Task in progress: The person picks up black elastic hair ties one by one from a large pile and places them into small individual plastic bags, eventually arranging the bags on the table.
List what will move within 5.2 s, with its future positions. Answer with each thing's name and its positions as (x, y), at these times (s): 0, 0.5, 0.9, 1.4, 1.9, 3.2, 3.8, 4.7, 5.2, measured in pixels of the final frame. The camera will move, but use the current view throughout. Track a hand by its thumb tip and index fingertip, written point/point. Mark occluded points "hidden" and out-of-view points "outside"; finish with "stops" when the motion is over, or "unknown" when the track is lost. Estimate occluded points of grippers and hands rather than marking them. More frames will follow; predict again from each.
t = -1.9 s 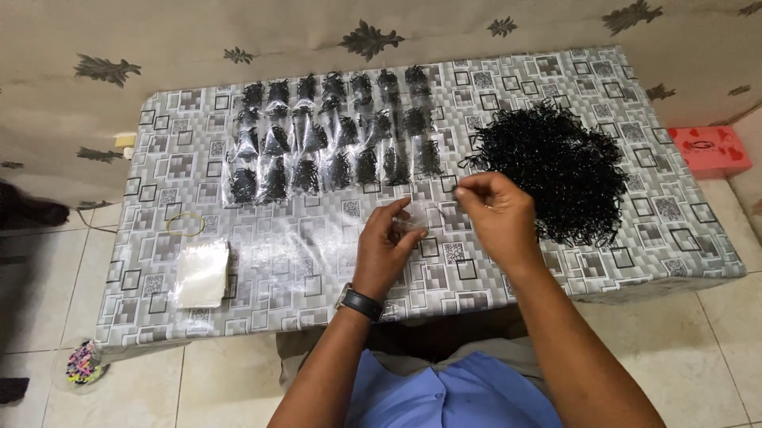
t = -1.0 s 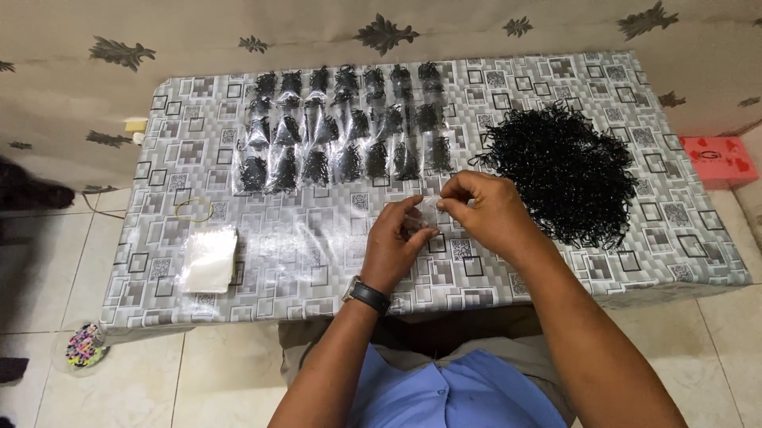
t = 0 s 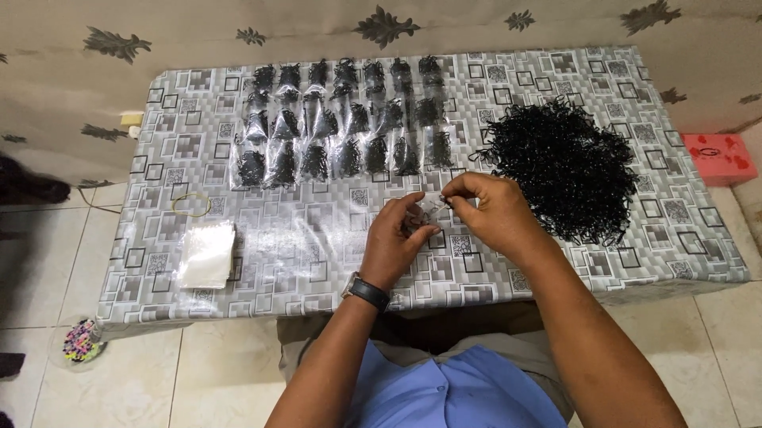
right hand: (454, 201)/(443, 196) (453, 199)/(444, 193) (452, 203)/(442, 198) (460, 195)/(444, 190) (448, 206)/(457, 187) (526, 177)/(530, 170) (457, 210)/(452, 209) (495, 181)/(488, 168) (515, 168)/(517, 166)

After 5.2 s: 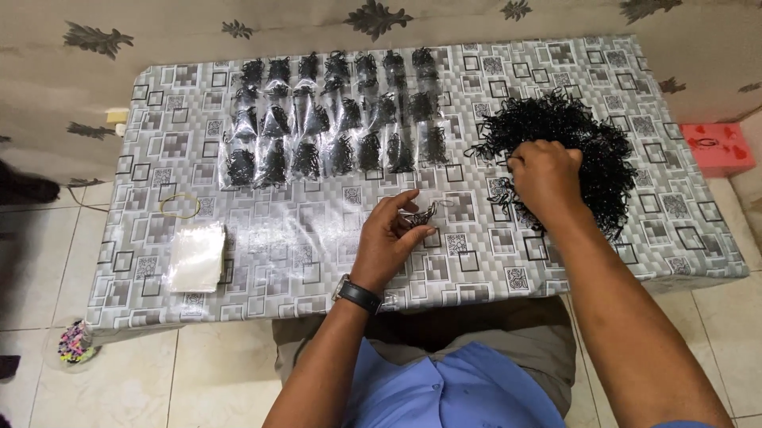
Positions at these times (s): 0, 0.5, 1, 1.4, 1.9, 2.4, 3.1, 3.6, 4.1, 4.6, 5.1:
right hand: (513, 162)/(515, 160) (535, 167)/(531, 159) (528, 177)/(526, 169) (535, 188)/(548, 165) (513, 156)/(513, 138) (517, 152)/(514, 148) (535, 163)/(541, 149) (551, 160)/(541, 148) (461, 206)/(455, 200) (539, 211)/(561, 183) (569, 170)/(559, 160)

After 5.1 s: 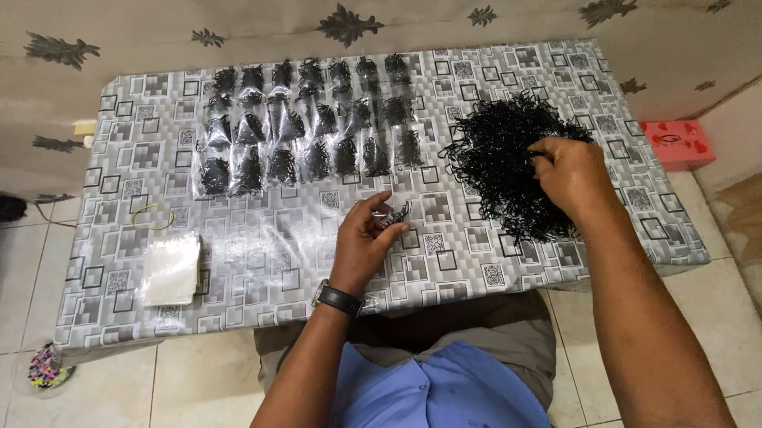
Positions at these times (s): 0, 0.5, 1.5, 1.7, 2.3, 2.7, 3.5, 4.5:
left hand: (407, 227)/(388, 194) (407, 228)/(387, 193) (411, 229)/(393, 191) (415, 234)/(395, 192) (397, 218)/(379, 187) (405, 225)/(387, 190) (416, 240)/(398, 192) (408, 233)/(389, 184)
right hand: (536, 167)/(527, 158) (519, 176)/(526, 163) (422, 201)/(415, 192) (421, 198)/(417, 188) (440, 219)/(436, 217) (499, 185)/(499, 179) (418, 206)/(412, 197) (434, 188)/(415, 174)

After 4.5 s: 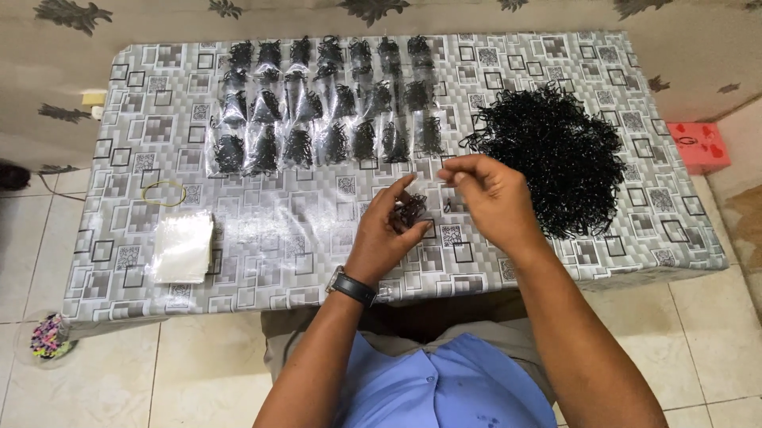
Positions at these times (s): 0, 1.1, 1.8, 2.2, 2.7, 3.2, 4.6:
right hand: (460, 181)/(441, 165) (539, 168)/(541, 149) (539, 211)/(554, 187) (572, 175)/(562, 165) (498, 168)/(509, 144) (565, 149)/(550, 139) (563, 207)/(564, 192)

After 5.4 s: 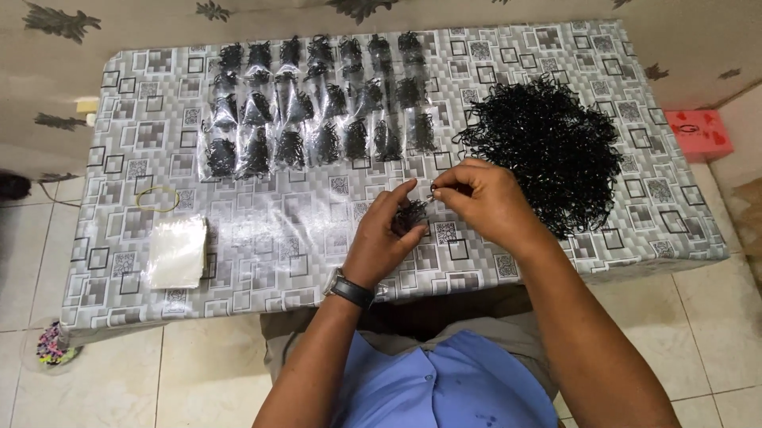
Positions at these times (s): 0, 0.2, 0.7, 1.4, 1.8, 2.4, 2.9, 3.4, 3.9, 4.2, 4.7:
small bunch of black hair ties: (408, 215) (408, 214) (411, 207) (404, 198) (402, 201) (412, 206) (407, 202) (394, 195) (389, 196) (390, 198) (394, 202)
left hand: (421, 230)/(414, 178) (421, 229)/(414, 179) (414, 224)/(410, 177) (409, 212)/(405, 192) (405, 207)/(407, 197) (417, 218)/(417, 198) (415, 217)/(412, 190) (401, 202)/(398, 184) (402, 202)/(400, 194) (398, 203)/(395, 196) (409, 212)/(400, 186)
right hand: (441, 193)/(435, 186) (437, 196)/(427, 187) (452, 190)/(422, 169) (497, 189)/(502, 169) (515, 177)/(514, 170) (434, 191)/(424, 181) (450, 184)/(425, 167) (453, 214)/(450, 206) (401, 249)/(404, 248) (477, 198)/(483, 188) (498, 194)/(496, 189)

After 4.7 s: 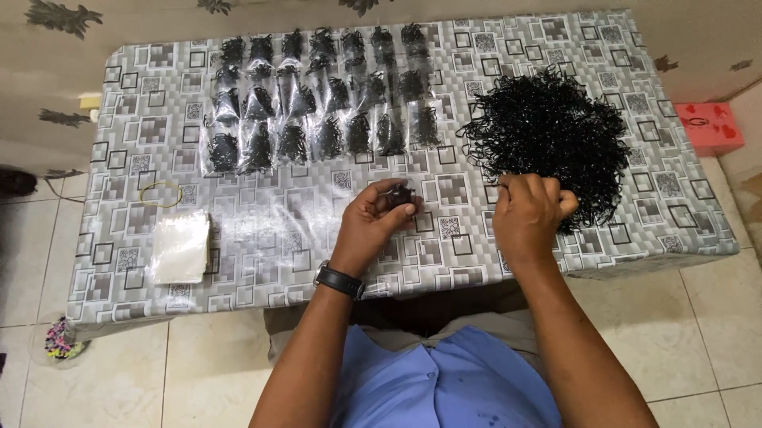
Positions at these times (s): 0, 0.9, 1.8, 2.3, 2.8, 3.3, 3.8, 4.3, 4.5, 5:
small bunch of black hair ties: (399, 197) (413, 209) (395, 197) (407, 204) (410, 206) (414, 204) (413, 205) (403, 199) (397, 195) (396, 192)
left hand: (413, 208)/(405, 181) (426, 223)/(426, 196) (406, 207)/(400, 180) (420, 215)/(416, 188) (423, 218)/(418, 187) (422, 214)/(421, 201) (421, 216)/(419, 196) (402, 200)/(403, 194) (406, 201)/(400, 187) (404, 201)/(397, 184)
right hand: (503, 190)/(502, 184) (446, 184)/(453, 173) (420, 201)/(426, 181) (438, 169)/(436, 171) (447, 187)/(446, 180) (453, 181)/(449, 184) (447, 177)/(437, 179) (447, 214)/(449, 201) stops

